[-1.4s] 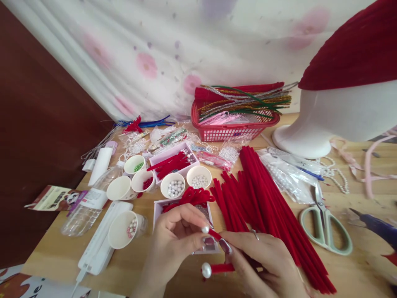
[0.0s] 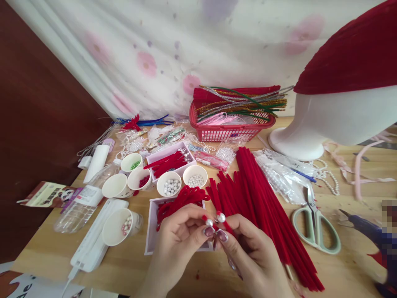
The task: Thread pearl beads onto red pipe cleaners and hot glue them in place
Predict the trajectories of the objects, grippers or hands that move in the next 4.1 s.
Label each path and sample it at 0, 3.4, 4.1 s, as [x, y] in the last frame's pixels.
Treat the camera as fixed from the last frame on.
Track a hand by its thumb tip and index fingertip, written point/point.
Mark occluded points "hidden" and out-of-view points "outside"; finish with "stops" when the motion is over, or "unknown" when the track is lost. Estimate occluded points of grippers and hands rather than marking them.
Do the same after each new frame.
red pipe cleaners tipped with pearls: [220, 225] [225, 219] [226, 218]
left hand: [214, 224]/[212, 222] [208, 199]/[205, 194] [211, 202]/[209, 193]
right hand: [218, 229]/[216, 243] [223, 219]/[213, 240] [225, 220]/[216, 239]

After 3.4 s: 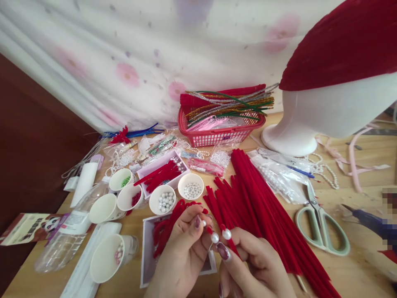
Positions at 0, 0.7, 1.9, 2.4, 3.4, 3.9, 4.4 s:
red pipe cleaners tipped with pearls: [223, 240] [225, 238] [216, 255] [218, 259] [212, 261] [215, 258] [214, 256]
left hand: [203, 219]/[200, 210] [206, 221]/[203, 209] [206, 221]/[203, 202] [214, 227]/[208, 207] [215, 236]/[211, 217] [215, 234]/[212, 234] [215, 235]/[212, 235]

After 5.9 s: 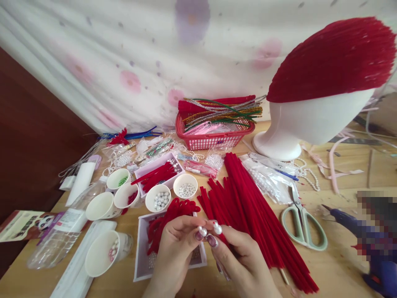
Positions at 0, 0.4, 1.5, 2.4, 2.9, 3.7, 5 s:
red pipe cleaners tipped with pearls: [211, 233] [211, 228] [219, 239] [215, 237] [212, 235] [215, 234] [216, 232]
left hand: [205, 229]/[201, 224] [207, 226]/[202, 216] [216, 237]/[214, 228] [211, 229]/[211, 230] [213, 229]/[205, 218] [215, 229]/[210, 221] [218, 224]/[217, 219]
right hand: [208, 235]/[210, 259] [208, 228]/[207, 252] [216, 251]/[202, 247] [211, 238]/[212, 267] [210, 238]/[213, 265] [215, 239]/[210, 260] [213, 236]/[210, 259]

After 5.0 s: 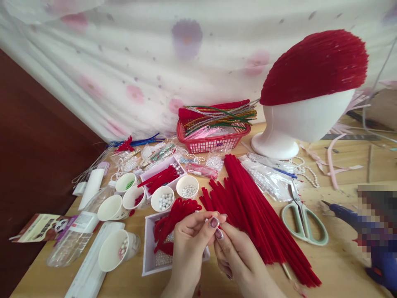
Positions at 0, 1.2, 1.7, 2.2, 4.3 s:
red pipe cleaners tipped with pearls: [216, 225] [218, 231] [235, 274] [237, 258] [234, 238]
left hand: [216, 216]/[216, 214] [229, 229]/[227, 217] [254, 258]/[254, 251] [235, 252]/[240, 284] [236, 237]/[248, 245]
right hand: [213, 228]/[211, 250] [222, 236]/[205, 231] [344, 285]/[331, 279] [241, 241]/[236, 244] [385, 275]/outside

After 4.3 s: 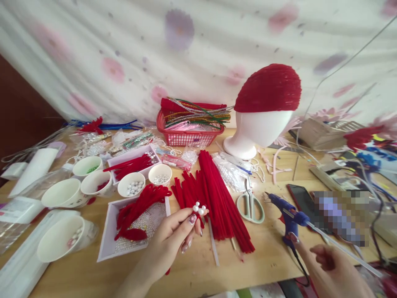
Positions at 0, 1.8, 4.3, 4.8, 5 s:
red pipe cleaners tipped with pearls: [197, 215] [173, 200] [174, 208] stops
blue hot glue gun: [290, 215] [221, 208] hidden [229, 218] [230, 218]
left hand: [199, 213]/[207, 221] [156, 202]/[170, 199] [156, 209]/[171, 208] stops
right hand: [291, 238]/[307, 252] [226, 214]/[215, 213] unknown

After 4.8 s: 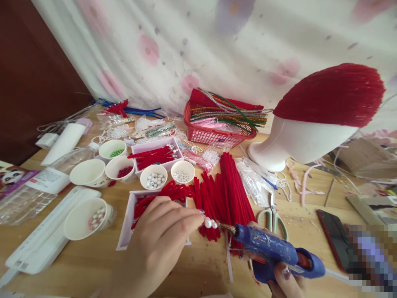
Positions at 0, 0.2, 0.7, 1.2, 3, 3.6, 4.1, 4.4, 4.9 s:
blue hot glue gun: [275, 252] [276, 251] [277, 251] [275, 251] [268, 246] [274, 250] [277, 256] [277, 253] [274, 254]
left hand: [185, 216]/[206, 220] [186, 216]/[205, 221] [187, 217]/[205, 222] [188, 213]/[199, 218] [189, 209]/[204, 216] [188, 214]/[202, 221] [188, 216]/[204, 223] [188, 217]/[203, 223] [190, 213]/[203, 221]

